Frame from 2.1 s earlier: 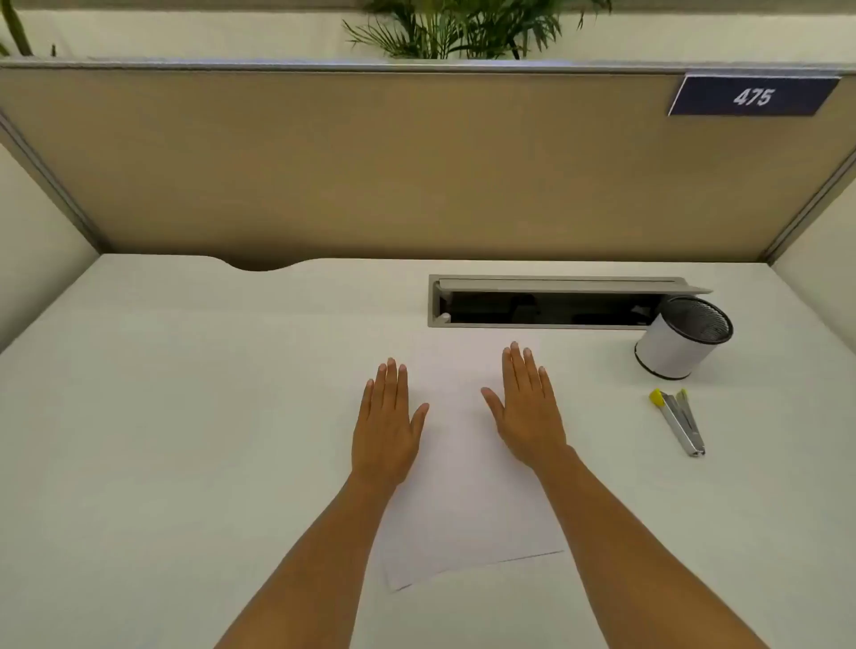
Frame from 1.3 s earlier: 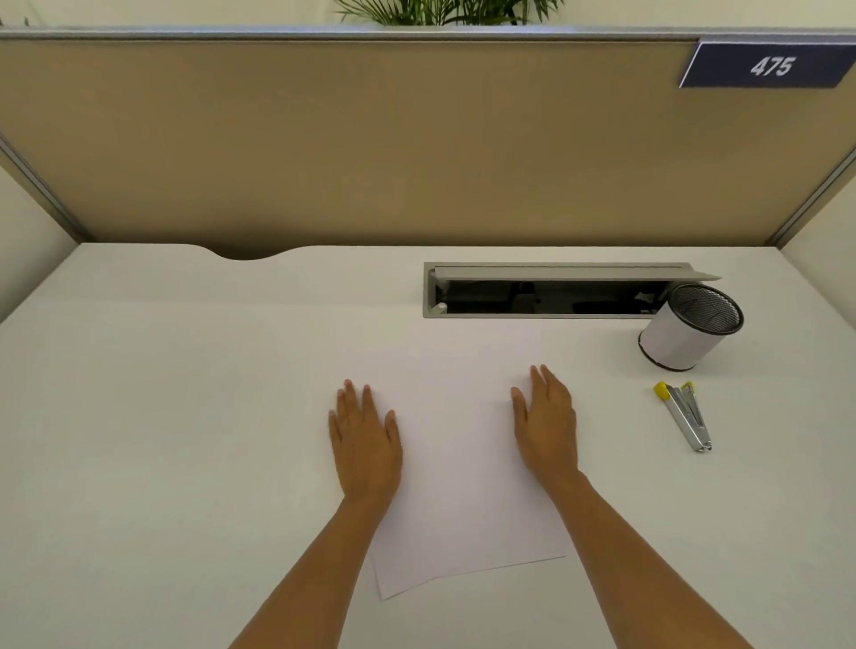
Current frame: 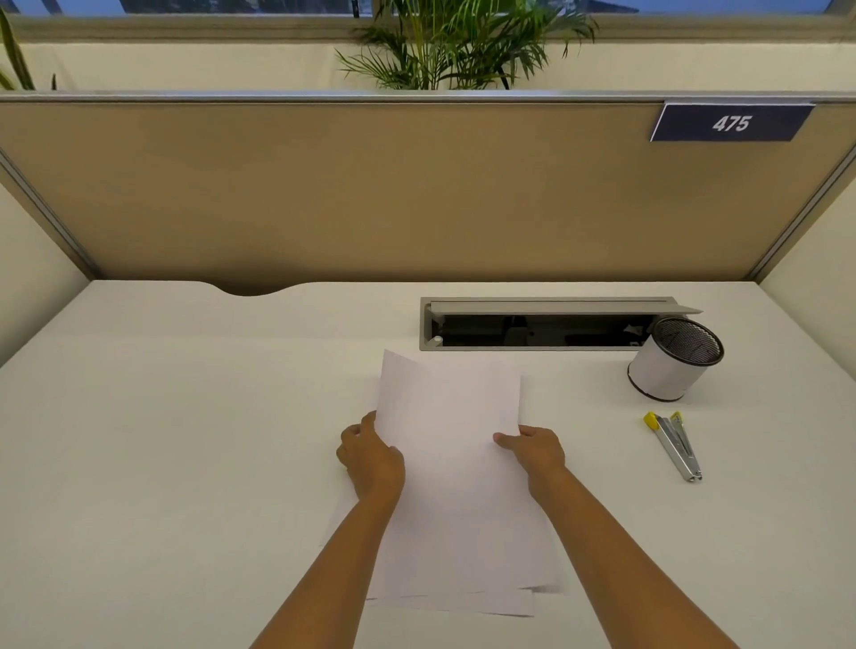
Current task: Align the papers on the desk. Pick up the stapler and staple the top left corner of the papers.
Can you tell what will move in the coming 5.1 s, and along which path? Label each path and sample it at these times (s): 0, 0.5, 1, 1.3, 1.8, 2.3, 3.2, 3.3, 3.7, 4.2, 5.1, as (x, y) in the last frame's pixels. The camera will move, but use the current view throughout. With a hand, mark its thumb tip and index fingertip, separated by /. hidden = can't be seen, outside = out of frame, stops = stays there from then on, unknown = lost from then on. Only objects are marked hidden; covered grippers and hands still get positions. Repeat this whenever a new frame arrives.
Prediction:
stack of white papers: (452, 475) (452, 466) (469, 484) (473, 460) (475, 359) (474, 357) (451, 421) (450, 434) (449, 435) (459, 402) (457, 347)
left hand: (386, 447)/(370, 415) (383, 421)/(361, 419) (400, 456)/(392, 446) (404, 437)/(396, 413) (421, 355)/(394, 332) (412, 356)/(413, 345) (371, 425)/(348, 419) (353, 434)/(321, 425) (341, 432)/(337, 425) (358, 406)/(351, 394) (372, 367)/(368, 357)
right hand: (495, 434)/(511, 432) (497, 427)/(501, 411) (515, 454)/(540, 437) (514, 435)/(527, 419) (518, 360)/(531, 346) (513, 373)/(526, 357) (496, 442)/(503, 423) (499, 451)/(508, 430) (524, 428)/(554, 412) (540, 403)/(552, 392) (533, 380)/(540, 368)

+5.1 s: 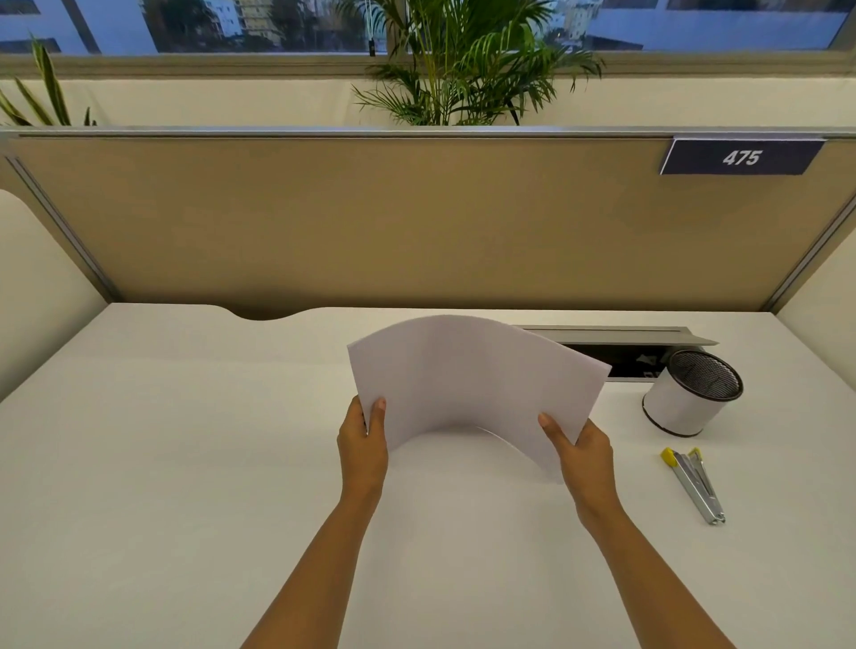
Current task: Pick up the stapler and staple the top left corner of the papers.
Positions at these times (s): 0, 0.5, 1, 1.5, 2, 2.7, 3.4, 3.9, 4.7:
stack of white papers: (468, 379) (480, 390) (488, 375) (458, 373) (486, 417) (467, 443) (460, 437) (452, 461) (435, 477)
silver stapler with yellow tip: (694, 484) (694, 484) (694, 484) (694, 484) (694, 484) (694, 484) (693, 472) (652, 389) (546, 337)
left hand: (381, 398)/(377, 386) (375, 376)/(374, 377) (389, 378)/(391, 374) (388, 364)/(381, 347) (416, 378)/(417, 361) (395, 365)/(398, 363) (393, 370)/(394, 368) (403, 361)/(409, 354) (415, 361)/(430, 360)
right hand: (545, 413)/(552, 401) (557, 407)/(559, 398) (541, 425)/(542, 412) (552, 425)/(563, 401) (544, 380)/(543, 366) (587, 391)/(574, 388) (685, 484)/(711, 475) (652, 376)/(646, 362) (509, 348)/(512, 307)

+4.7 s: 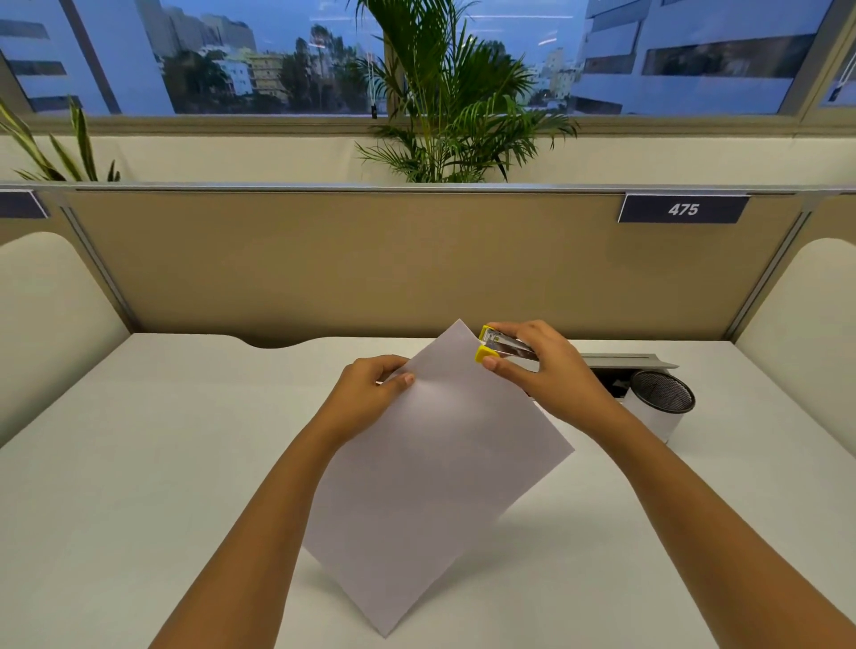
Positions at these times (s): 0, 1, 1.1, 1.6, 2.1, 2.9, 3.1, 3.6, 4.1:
stack of white papers: (425, 468) (418, 481) (417, 481) (418, 479) (422, 474) (439, 454) (441, 450) (452, 441) (458, 438)
silver stapler with yellow tip: (508, 345) (495, 359) (494, 359) (491, 357) (490, 357) (596, 390) (625, 425) (652, 466) (672, 497)
left hand: (409, 371)/(422, 371) (416, 382)/(431, 386) (416, 382)/(431, 386) (414, 380)/(429, 382) (415, 377)/(430, 378) (400, 371)/(406, 362) stops
right hand: (483, 357)/(487, 327) (467, 363)/(469, 341) (465, 362)/(467, 341) (463, 359)/(464, 340) (465, 357)/(464, 335) (583, 389)/(598, 379) (618, 428)/(630, 419) (652, 475)/(669, 469) (630, 418)/(632, 412)

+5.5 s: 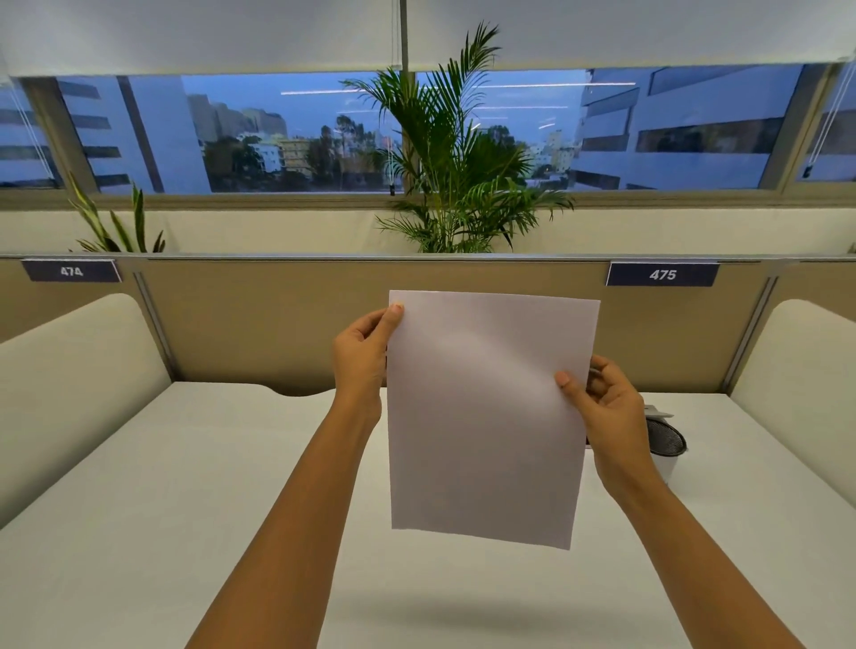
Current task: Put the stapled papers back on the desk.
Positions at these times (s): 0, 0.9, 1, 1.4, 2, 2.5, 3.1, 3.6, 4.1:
stack of white papers: (488, 415) (475, 386) (474, 384) (474, 416) (489, 390) (495, 399) (479, 393) (465, 386) (398, 348)
left hand: (397, 304)/(403, 308) (423, 326)/(441, 312) (407, 319)/(422, 306) (390, 316)/(406, 303) (404, 334)/(408, 314) (408, 330)/(412, 309) (391, 332)/(393, 311) (445, 375)/(398, 321) (398, 373)/(396, 355)
right hand: (561, 371)/(572, 352) (459, 394)/(462, 340) (510, 354)/(520, 307) (570, 314)/(569, 304) (590, 290)/(598, 275) (601, 261)/(603, 256) (573, 270)/(570, 265) (507, 298)/(509, 292) (404, 309)/(413, 302)

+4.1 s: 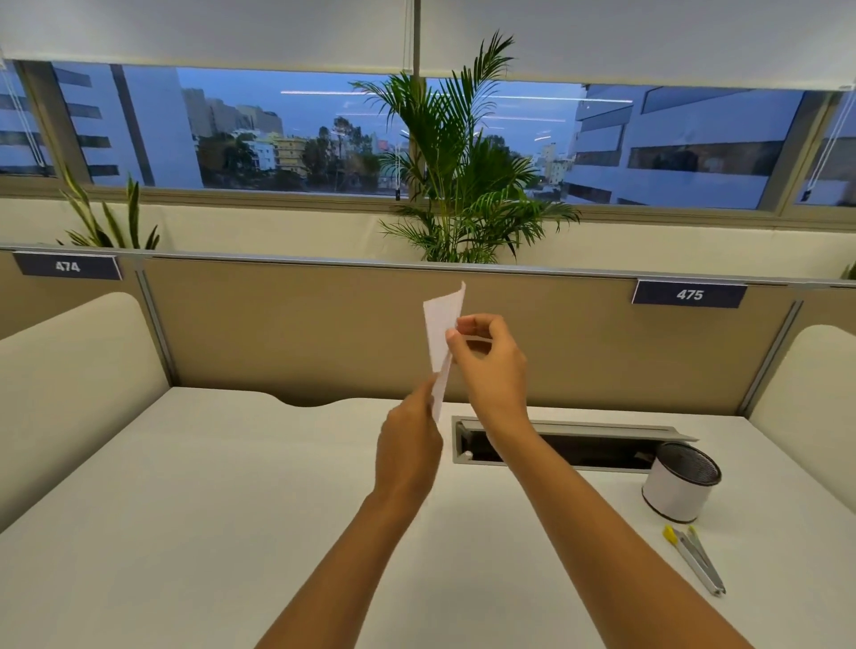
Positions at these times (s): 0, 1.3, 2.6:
stack of white papers: (441, 368) (360, 438) (347, 448)
left hand: (441, 396)/(436, 375) (292, 474)/(297, 463) (279, 485)/(275, 468)
right hand: (452, 327)/(460, 320) (414, 473)/(416, 453) (384, 475)/(399, 458)

